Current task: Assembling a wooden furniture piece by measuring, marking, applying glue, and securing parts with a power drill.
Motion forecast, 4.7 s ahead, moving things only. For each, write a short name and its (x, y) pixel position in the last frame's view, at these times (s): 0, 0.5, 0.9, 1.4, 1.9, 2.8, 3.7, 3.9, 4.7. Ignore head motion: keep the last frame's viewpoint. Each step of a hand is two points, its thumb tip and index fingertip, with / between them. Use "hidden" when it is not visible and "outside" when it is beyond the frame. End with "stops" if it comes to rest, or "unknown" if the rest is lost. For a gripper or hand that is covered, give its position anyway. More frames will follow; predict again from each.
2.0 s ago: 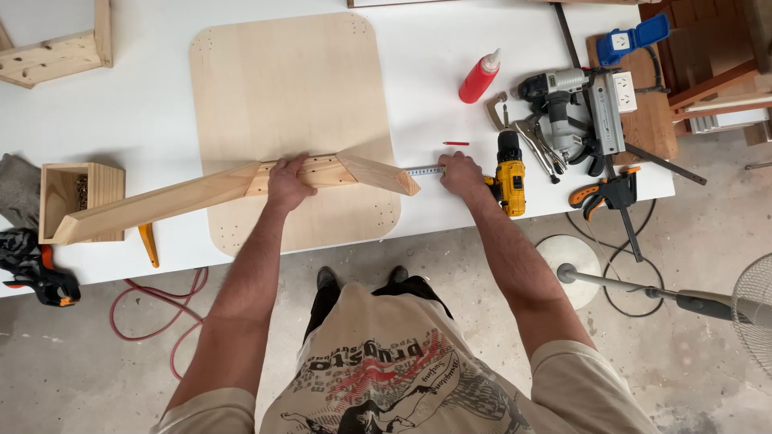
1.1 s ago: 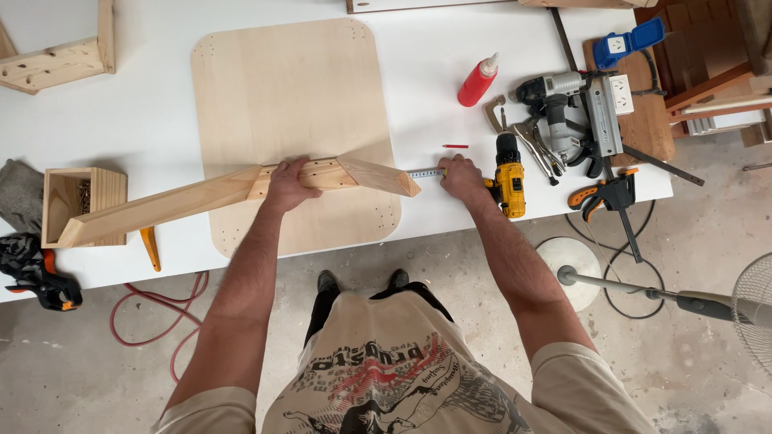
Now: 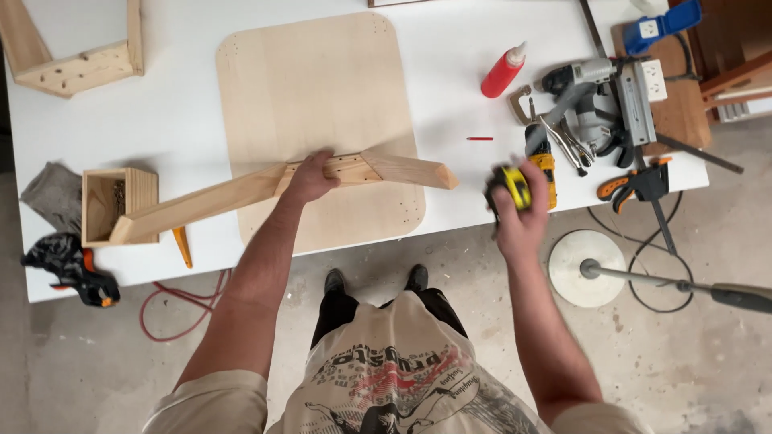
yellow and black tape measure: (509, 189) (397, 287) (392, 270) (389, 270) (388, 268) (388, 267) (316, 280) stops
left hand: (340, 181)/(332, 153) (339, 182)/(334, 158) (336, 182)/(332, 157) (332, 188)/(333, 155) (330, 187)/(333, 155) (330, 188)/(332, 155) (325, 190)/(331, 154) (322, 188)/(332, 154) (320, 185)/(332, 154)
right hand: (500, 191)/(521, 161) (386, 286)/(395, 273) (381, 272)/(389, 260) (379, 272)/(386, 259) (376, 270)/(385, 257) (377, 269)/(386, 257) (307, 280)/(311, 271) stops

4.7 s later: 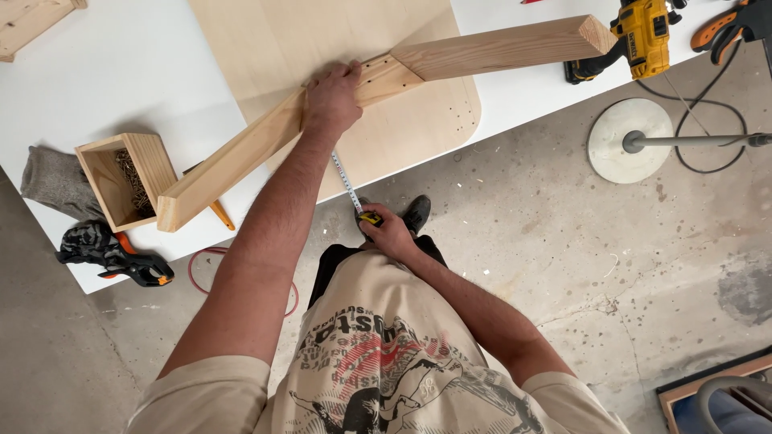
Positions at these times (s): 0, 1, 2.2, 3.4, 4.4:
yellow and black tape measure: (370, 219) (371, 220) (452, 189) (535, 121) (515, 72)
left hand: (350, 107)/(356, 63) (351, 108)/(354, 65) (355, 110)/(354, 67) (370, 101)/(354, 62) (364, 90)/(359, 75)
right hand: (363, 223)/(362, 211) (365, 224)/(362, 212) (438, 194)/(443, 179) (525, 127)/(541, 113) (538, 24)/(543, 20)

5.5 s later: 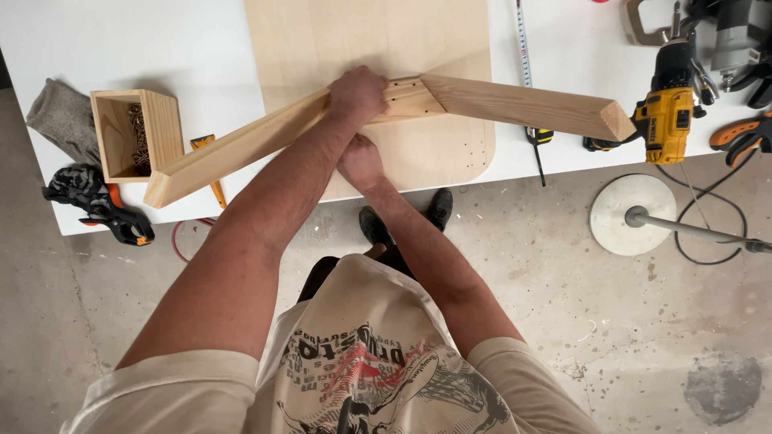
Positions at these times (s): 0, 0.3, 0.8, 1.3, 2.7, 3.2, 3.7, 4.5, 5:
short red pencil: (435, 116) (400, 127) (442, 121) (469, 83) (464, 36) (416, 21) (344, 32) (375, 46) (391, 53)
right hand: (348, 150)/(343, 155) (402, 130)/(402, 129) (444, 128)/(447, 128) (468, 90)/(462, 81) (459, 50)/(451, 43) (430, 34)/(422, 32) (362, 48)/(359, 47) (351, 69)/(342, 82) (409, 63)/(412, 70)

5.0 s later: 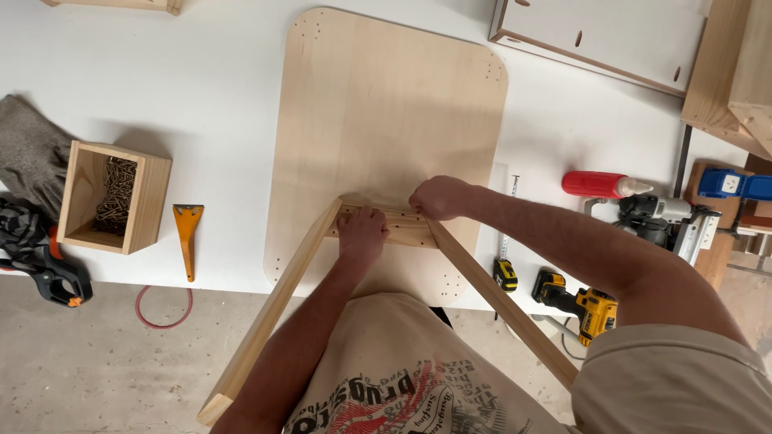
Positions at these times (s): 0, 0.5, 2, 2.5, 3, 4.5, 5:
short red pencil: (414, 209) (314, 198) (336, 190) (446, 136) (560, 271) (549, 238) (549, 238)
small translucent glue cap: (650, 188) (650, 188) (650, 188) (650, 188) (650, 188) (631, 191) (641, 204)
right hand: (421, 209)/(420, 211) (313, 198)/(311, 197) (332, 187)/(334, 192) (452, 144)/(442, 130) (556, 276)/(554, 270) (618, 190)/(623, 183) (628, 205)/(631, 197)

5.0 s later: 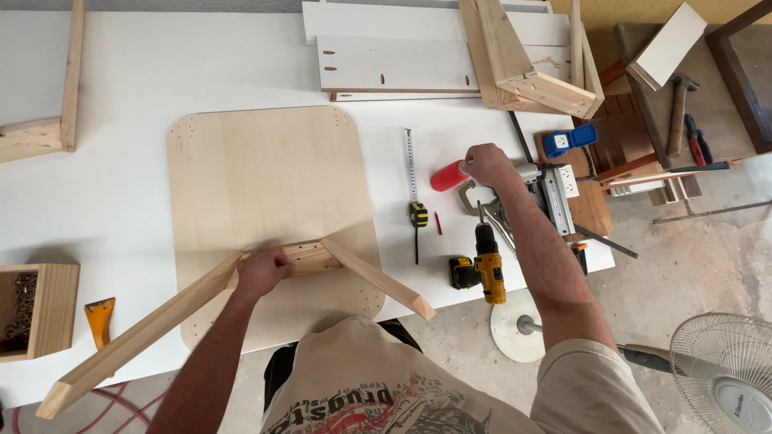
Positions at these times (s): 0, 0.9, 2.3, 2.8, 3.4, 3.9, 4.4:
wooden leg assembly: (289, 260) (289, 259) (290, 260) (259, 233) outside outside outside
red glue bottle: (451, 176) (451, 176) (504, 146) (448, 305) (415, 335) (427, 341) outside
small translucent glue cap: (470, 163) (474, 163) hidden (455, 178) stops
left hand: (291, 267)/(289, 267) (291, 267)/(288, 267) (300, 280)/(289, 244) (275, 253)/(261, 220) (9, 332)/(1, 259) outside outside
right hand: (466, 168)/(469, 163) (473, 162)/(472, 157) (489, 162)/(492, 141) (441, 324)/(445, 298) (434, 353)/(441, 324) (456, 338)/(451, 299) (515, 411)/(520, 393)

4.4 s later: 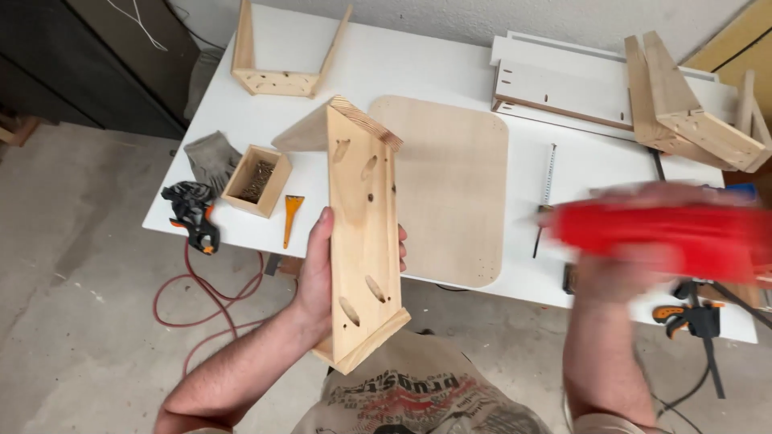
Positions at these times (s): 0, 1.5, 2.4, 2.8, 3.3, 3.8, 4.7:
wooden leg assembly: (362, 229) (420, 208) (412, 204) (413, 209) (437, 256) (437, 257) (425, 241)
red glue bottle: (657, 239) (531, 257) (522, 239) (566, 220) (542, 83) (525, 85) (561, 121)
left hand: (328, 207)/(395, 215) (394, 185)/(448, 202) (386, 178)/(438, 190) (386, 183)/(440, 194) (412, 227)/(468, 239) (412, 228)/(466, 239) (399, 213)/(451, 223)
right hand: (708, 235)/(727, 197) (514, 296)/(531, 216) (501, 256)/(522, 209) (563, 238)/(576, 176) (516, 71)/(547, 43) (502, 71)/(519, 57) (530, 124)/(562, 83)

